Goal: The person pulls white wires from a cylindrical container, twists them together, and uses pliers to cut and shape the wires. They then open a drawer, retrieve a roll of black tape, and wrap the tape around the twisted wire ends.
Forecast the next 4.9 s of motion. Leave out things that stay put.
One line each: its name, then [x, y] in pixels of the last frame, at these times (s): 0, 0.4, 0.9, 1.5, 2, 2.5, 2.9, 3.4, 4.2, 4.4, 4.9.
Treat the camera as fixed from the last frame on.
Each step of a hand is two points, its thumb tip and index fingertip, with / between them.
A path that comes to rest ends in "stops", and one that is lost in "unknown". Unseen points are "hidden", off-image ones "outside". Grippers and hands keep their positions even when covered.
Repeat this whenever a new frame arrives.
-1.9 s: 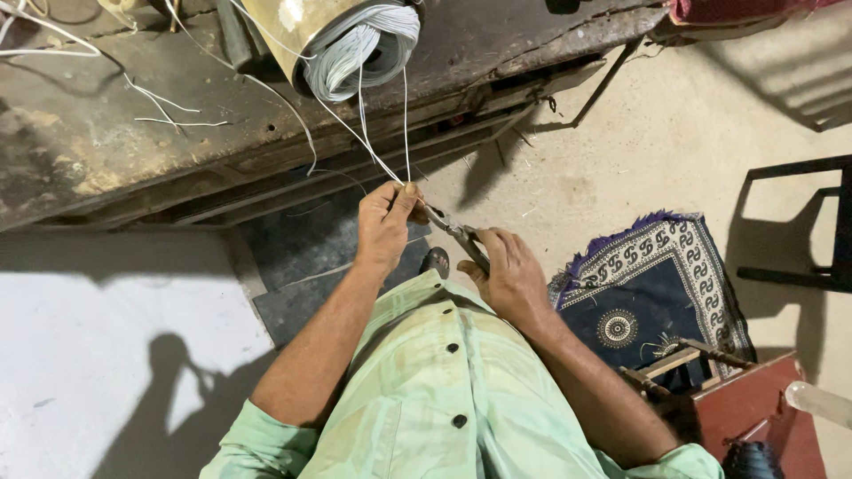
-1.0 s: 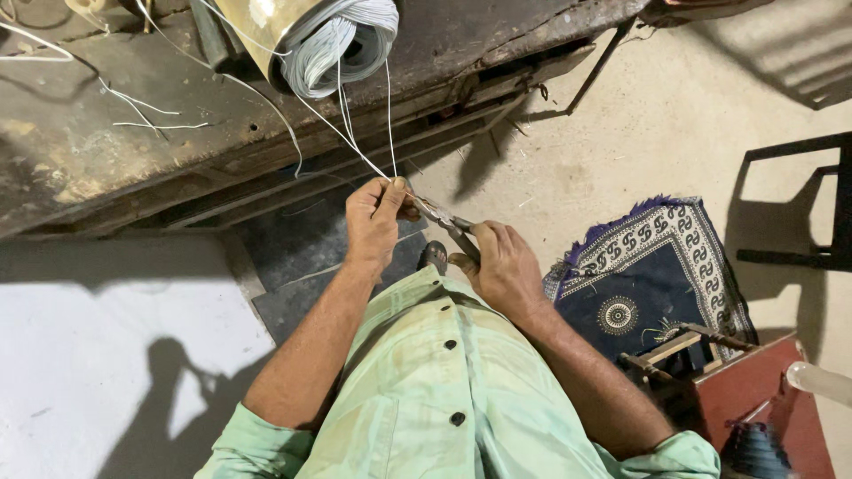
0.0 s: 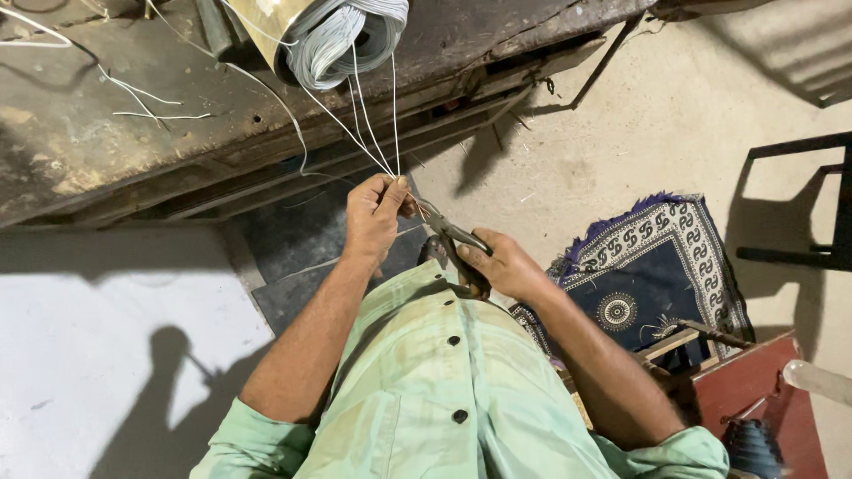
dark-handled metal pliers: [449, 234] [455, 255] [458, 218] [428, 189] [423, 188] [424, 190] [426, 192] [436, 189] [468, 175] [471, 168] [482, 157]
left hand: [406, 175]/[413, 192] [422, 197]/[425, 208] [421, 220]/[426, 231] [405, 210]/[410, 205] [400, 214]/[407, 206] [403, 214]/[407, 206] [405, 206]/[417, 210] [414, 207]/[421, 209] [406, 202]/[416, 212] [416, 201]/[421, 206] [385, 193]/[386, 191]
right hand: [458, 249]/[461, 258] [458, 276]/[461, 279] [461, 241]/[450, 239] [450, 206]/[430, 205] [451, 207]/[426, 210] [443, 206]/[442, 204] [440, 213]/[436, 203] [448, 209]/[431, 212] [465, 194]/[463, 198] [466, 187]/[467, 192] [471, 173]/[467, 177]

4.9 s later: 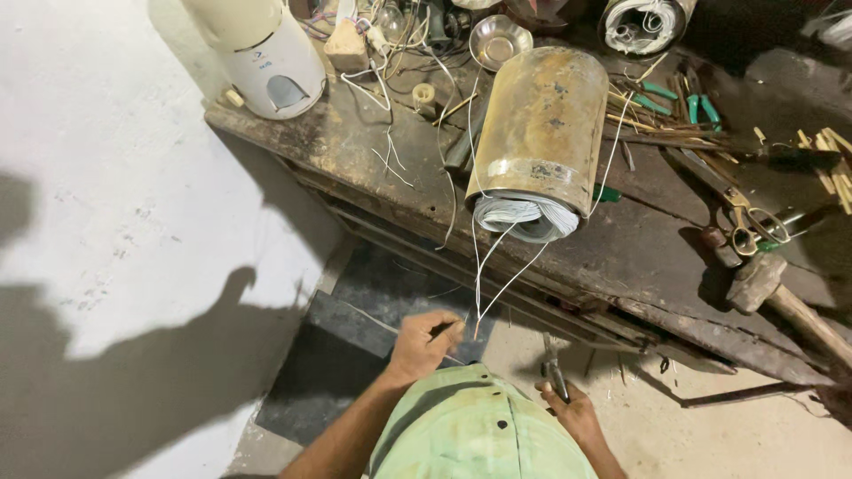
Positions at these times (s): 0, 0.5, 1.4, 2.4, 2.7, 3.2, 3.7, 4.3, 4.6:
dark-handled metal pliers: [555, 370] [556, 376] [475, 391] [496, 424] [539, 405] [630, 294] [633, 253] [644, 260] [644, 260]
bunch of white lead wires: [481, 303] [481, 303] [484, 321] [489, 324] [489, 324] [491, 302] [489, 303] [492, 296] [493, 284]
small copper wire offcuts: [442, 329] [426, 267] [398, 157] stops
left hand: [463, 327]/[465, 326] [392, 167]/[381, 137] [481, 349]/[480, 360] [469, 382]/[468, 387] [460, 344]/[462, 355] [489, 325]/[494, 342] [480, 342]/[471, 354] [493, 322]/[489, 337] [481, 342]/[472, 344]
right hand: [536, 372]/[531, 373] [539, 396]/[540, 386] [454, 431]/[477, 428] [482, 438]/[469, 447] [521, 417]/[518, 433] [621, 322]/[642, 317] [625, 278]/[653, 262] [563, 319]/[576, 310] [507, 327]/[487, 293]

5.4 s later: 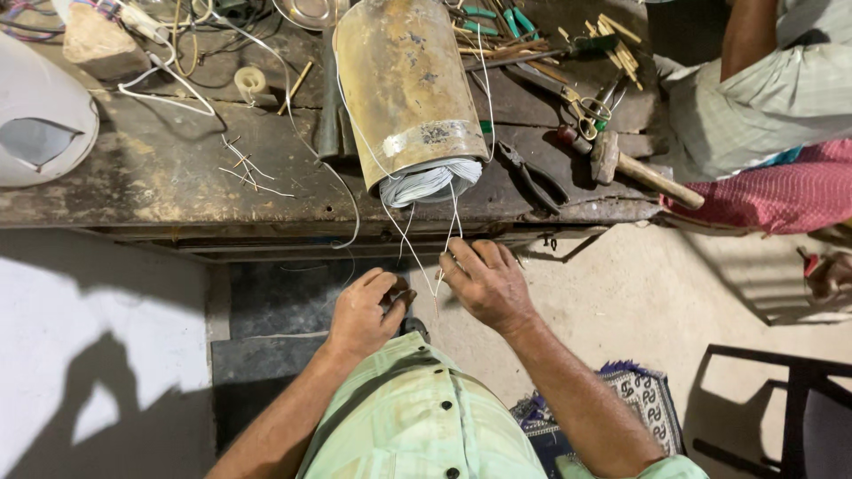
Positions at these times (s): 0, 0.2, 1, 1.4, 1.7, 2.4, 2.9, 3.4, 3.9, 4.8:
bunch of white lead wires: [430, 274] [422, 264] [416, 247] [418, 245] [414, 245] [443, 256] [456, 270] [454, 260] [446, 255] [456, 257]
left hand: [404, 298]/[398, 290] [412, 300]/[405, 282] [445, 299]/[424, 270] [440, 311]/[413, 281] [438, 311]/[405, 292] [453, 305]/[430, 284] [470, 310]/[438, 265] [441, 271]/[432, 260] [438, 282]/[428, 256] [420, 270]/[429, 262]
right hand: [448, 276]/[443, 257] [443, 284]/[430, 257] [460, 264]/[430, 241] [436, 285]/[425, 271] [426, 283]/[427, 272] [463, 270]/[459, 262] [475, 265]/[461, 247] [465, 266]/[462, 250] [465, 263]/[460, 247] [520, 192]/[534, 182]

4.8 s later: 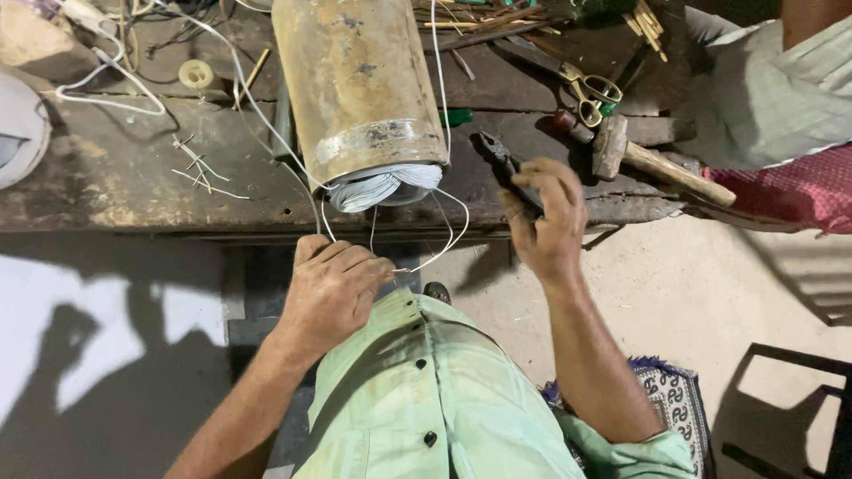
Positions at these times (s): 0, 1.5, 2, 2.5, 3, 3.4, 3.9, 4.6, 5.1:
dark-handled metal pliers: [509, 168] [444, 275] [441, 279] [469, 283] [517, 189] [526, 186] stops
bunch of white lead wires: [413, 267] [427, 262] [423, 265] [420, 277] [429, 269] [433, 258] [438, 269] [408, 302] [402, 288]
left hand: [376, 280]/[386, 271] [408, 271]/[410, 263] [407, 273]/[406, 265] [400, 299]/[406, 268] [385, 285]/[404, 269] [395, 276]/[407, 260] [392, 284]/[412, 267] [358, 261]/[369, 256] [345, 254]/[351, 254]
right hand: [499, 189]/[516, 178] [428, 287]/[441, 267] [428, 289]/[445, 279] [458, 293]/[470, 277] [530, 213]/[541, 193] [437, 277]/[430, 260] [441, 279]/[435, 269] [437, 300]/[426, 297] [450, 257]/[441, 257]

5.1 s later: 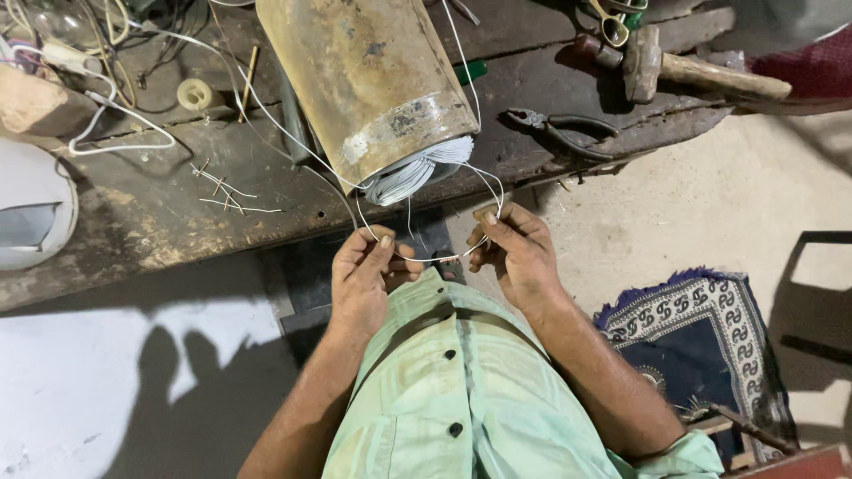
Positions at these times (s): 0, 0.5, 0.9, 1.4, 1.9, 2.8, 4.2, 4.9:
left hand: [385, 238]/[391, 236] [427, 271]/[431, 260] [426, 290]/[431, 279] [405, 287]/[406, 281] [399, 297]/[398, 290] [413, 299]/[411, 294] [388, 261]/[373, 238] [352, 290]/[351, 284]
right hand: [491, 217]/[481, 220] [477, 225]/[470, 216] [502, 224]/[485, 220] [489, 184]/[479, 185] [477, 191]/[471, 192] [513, 174]/[502, 182] [491, 319]/[488, 310] [487, 214]/[485, 207]

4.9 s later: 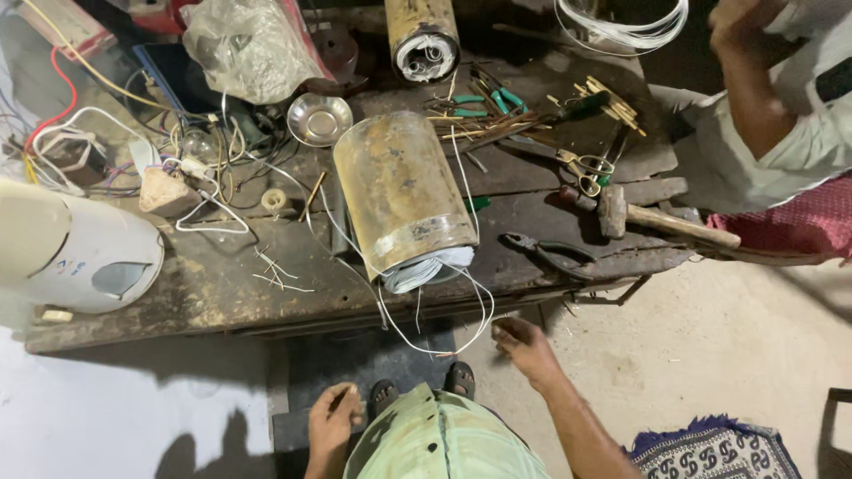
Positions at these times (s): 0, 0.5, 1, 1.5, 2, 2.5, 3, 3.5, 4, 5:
wooden drawer: [393, 321] hidden hidden hidden hidden hidden hidden hidden hidden [408, 361]
left hand: [357, 384]/[357, 378] [354, 353]/[354, 353] [332, 301]/[333, 298] [348, 292]/[344, 290] [382, 341]/[381, 349] [414, 326]/[417, 333] [423, 334]/[420, 334] [407, 319]/[401, 321] [411, 313]/[410, 326] [420, 396]/[423, 392]
right hand: [488, 325]/[488, 319] [502, 364]/[503, 360] [487, 350]/[493, 349] [464, 336]/[472, 333] [459, 355]/[466, 351] [482, 374]/[486, 371] [550, 289]/[548, 276] [543, 280]/[545, 254] [545, 261]/[547, 241] [496, 387]/[501, 376]

